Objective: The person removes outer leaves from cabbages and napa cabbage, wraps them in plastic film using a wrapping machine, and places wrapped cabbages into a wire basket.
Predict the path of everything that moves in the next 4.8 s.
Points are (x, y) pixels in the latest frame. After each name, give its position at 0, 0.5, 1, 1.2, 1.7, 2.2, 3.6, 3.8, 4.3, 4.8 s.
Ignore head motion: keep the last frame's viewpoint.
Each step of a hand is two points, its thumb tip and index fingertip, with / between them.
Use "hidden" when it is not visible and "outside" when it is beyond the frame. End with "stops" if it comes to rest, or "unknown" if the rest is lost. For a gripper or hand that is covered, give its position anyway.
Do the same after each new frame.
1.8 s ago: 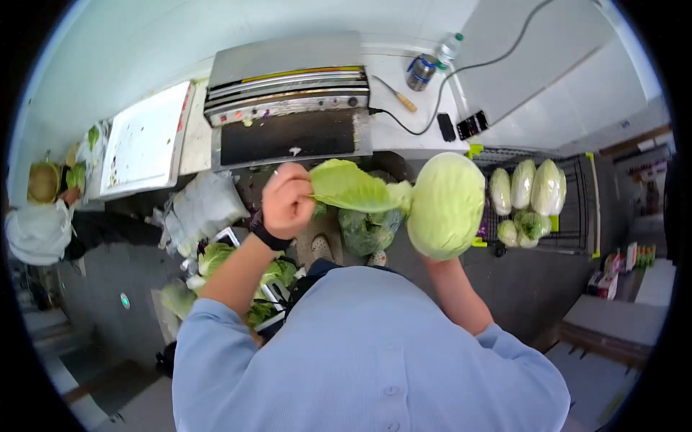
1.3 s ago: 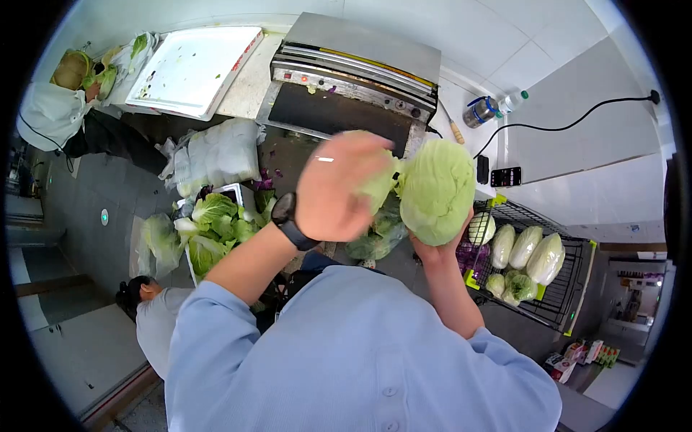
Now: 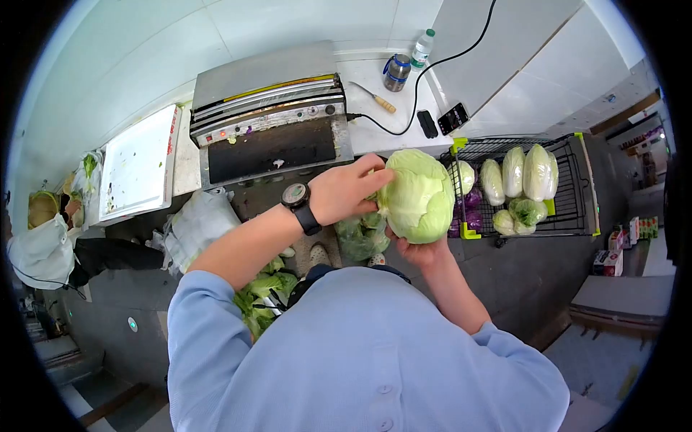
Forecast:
round green cabbage: (417, 197) (433, 210) (426, 179) (400, 191) (337, 167) (286, 138) (282, 141) (281, 138) (290, 138) (291, 141)
large green cabbage leaf: (374, 191) (378, 192) (299, 256) (263, 279) (185, 295) hidden hidden hidden hidden hidden
small cabbage leaf scrap: hidden hidden hidden hidden hidden hidden hidden (262, 140) (230, 192) hidden
left hand: (370, 209)/(388, 179) (386, 214)/(395, 209) (280, 242)/(271, 245) (240, 273)/(235, 279) (188, 295)/(191, 298) (266, 152)/(256, 120) (264, 139)/(266, 128) (254, 145)/(255, 141) (224, 197)/(223, 189) (203, 280)/(195, 278)
right hand: (431, 195)/(398, 189) (448, 208)/(417, 206) (435, 184)/(401, 184) (407, 196)/(378, 200) (346, 171)/(323, 173) (304, 134)/(318, 136) (283, 129)/(312, 122) (286, 122)/(310, 126) (301, 113)/(307, 129) (293, 116)/(302, 130)

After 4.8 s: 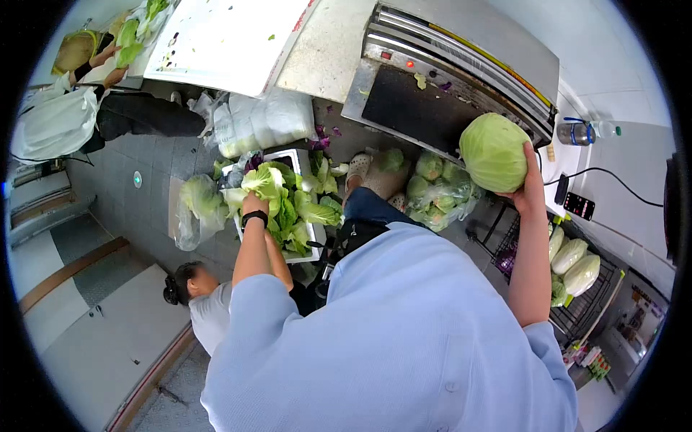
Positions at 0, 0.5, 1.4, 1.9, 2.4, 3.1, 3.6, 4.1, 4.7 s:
torn cabbage leaf piece: hidden hidden hidden (452, 166) (282, 167) hidden hidden hidden hidden
left hand: (265, 200)/(254, 192) (496, 182)/(518, 156) (485, 180)/(496, 181) (435, 168)/(441, 169) (291, 192)/(294, 179) (471, 131)/(497, 128) (456, 131)/(466, 130) (451, 151)/(461, 150) (461, 172)/(496, 154)
right hand: (526, 143)/(508, 146) (518, 152)/(509, 151) (526, 156)/(507, 154) (512, 152)/(510, 153) (525, 154)/(503, 152) (519, 159)/(512, 148) (524, 155)/(514, 148) (514, 153)/(512, 149) (524, 150)/(511, 153)

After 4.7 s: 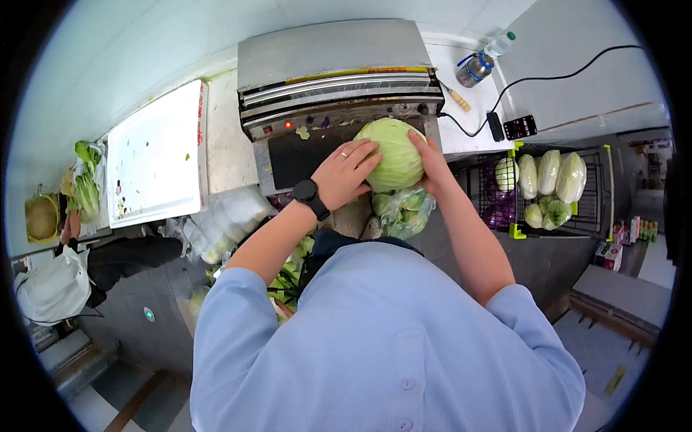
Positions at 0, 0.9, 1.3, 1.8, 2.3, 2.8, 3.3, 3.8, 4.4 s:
round green cabbage: (389, 154) (397, 153) (396, 150) (394, 148) (386, 147) (393, 147) (398, 144) (412, 142) (407, 146)
bunch of torn cabbage leaves: hidden hidden hidden (343, 119) (343, 119) (349, 144) (357, 157) (377, 175) (231, 279)
left hand: (365, 188)/(379, 157) (366, 176)/(382, 162) (371, 166)/(387, 144) (380, 180)/(393, 163) (361, 172)/(368, 167) (346, 164)/(357, 152) (352, 156)/(360, 141) (369, 190)/(368, 188) (257, 285)/(227, 285)
right hand: (411, 131)/(411, 137) (416, 131)/(414, 140) (424, 135)/(413, 145) (424, 137)/(417, 147) (395, 149)/(408, 124) (388, 181)/(400, 135) (395, 174)/(411, 129) (411, 153)/(434, 121) (408, 175)/(425, 129)

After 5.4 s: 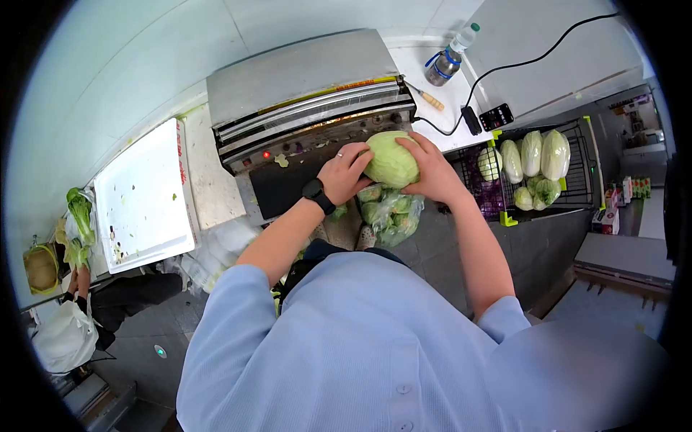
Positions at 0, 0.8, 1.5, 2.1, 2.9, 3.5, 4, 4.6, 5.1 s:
round green cabbage: (391, 159) (393, 142) (395, 164) (403, 164) (384, 157) (382, 150) (381, 151) (373, 146) (375, 147)
left hand: (368, 183)/(373, 155) (347, 214)/(343, 206) (336, 226)/(318, 189) (391, 201)/(382, 137) (367, 177)/(390, 171) (365, 175)/(382, 165) (363, 172)/(375, 165) (344, 174)/(352, 170) (340, 171)/(351, 166)
right hand: (407, 193)/(399, 140) (404, 168)/(405, 120) (431, 174)/(391, 154) (430, 164)/(424, 155) (390, 136)/(390, 125) (385, 121)/(388, 117) (377, 121)/(383, 115) (374, 136)/(384, 111) (376, 142)/(391, 117)

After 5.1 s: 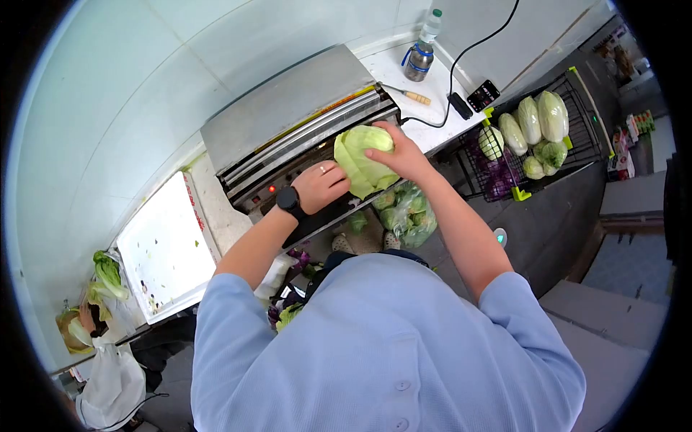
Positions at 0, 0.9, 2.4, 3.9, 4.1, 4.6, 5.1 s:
round green cabbage: (365, 160) (375, 158) (382, 160) (382, 166) (384, 160) stops
left hand: (338, 190)/(348, 183) (350, 183)/(357, 175) (377, 195)/(383, 184) (356, 200)/(365, 181) (360, 194)/(374, 178) (370, 188)/(375, 177) (371, 192)/(374, 178)
right hand: (366, 155)/(374, 127) (378, 151)/(389, 128) (388, 143)/(404, 135) (394, 163)/(400, 140) (402, 152)/(406, 132) (393, 143)/(404, 129) (392, 143)/(402, 127)

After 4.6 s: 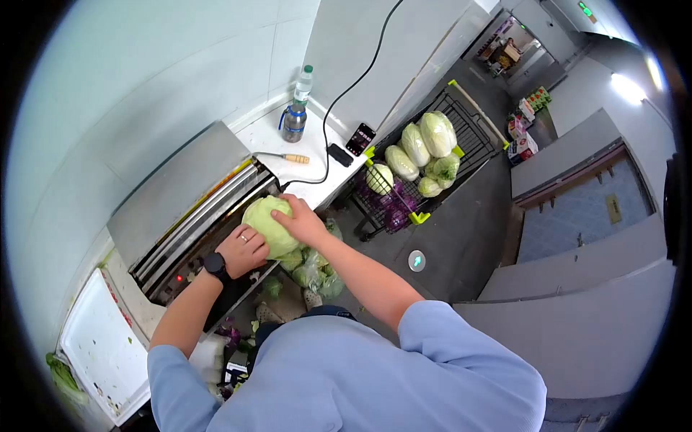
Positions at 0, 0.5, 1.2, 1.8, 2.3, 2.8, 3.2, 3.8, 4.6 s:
round green cabbage: (271, 227) (272, 227) (272, 223) (284, 207) (277, 216) (272, 225) (274, 225) (284, 213) (281, 203)
pale cabbage leaf strip: hidden hidden hidden (218, 374) (236, 393) hidden hidden hidden hidden
left hand: (263, 261)/(264, 250) (265, 264)/(263, 252) (255, 268)/(255, 263) (220, 369)/(208, 375) (243, 392)/(235, 395) (286, 250)/(236, 236) (264, 247)/(249, 228) (266, 225)/(262, 221) (233, 249)/(229, 245)
right hand: (274, 214)/(283, 196) (273, 213)/(281, 195) (276, 204)/(281, 194) (294, 186)/(287, 192) (280, 192)/(280, 189) (282, 201)/(285, 193) (276, 222)/(279, 192) (293, 230)/(290, 188) (291, 218)/(283, 181)

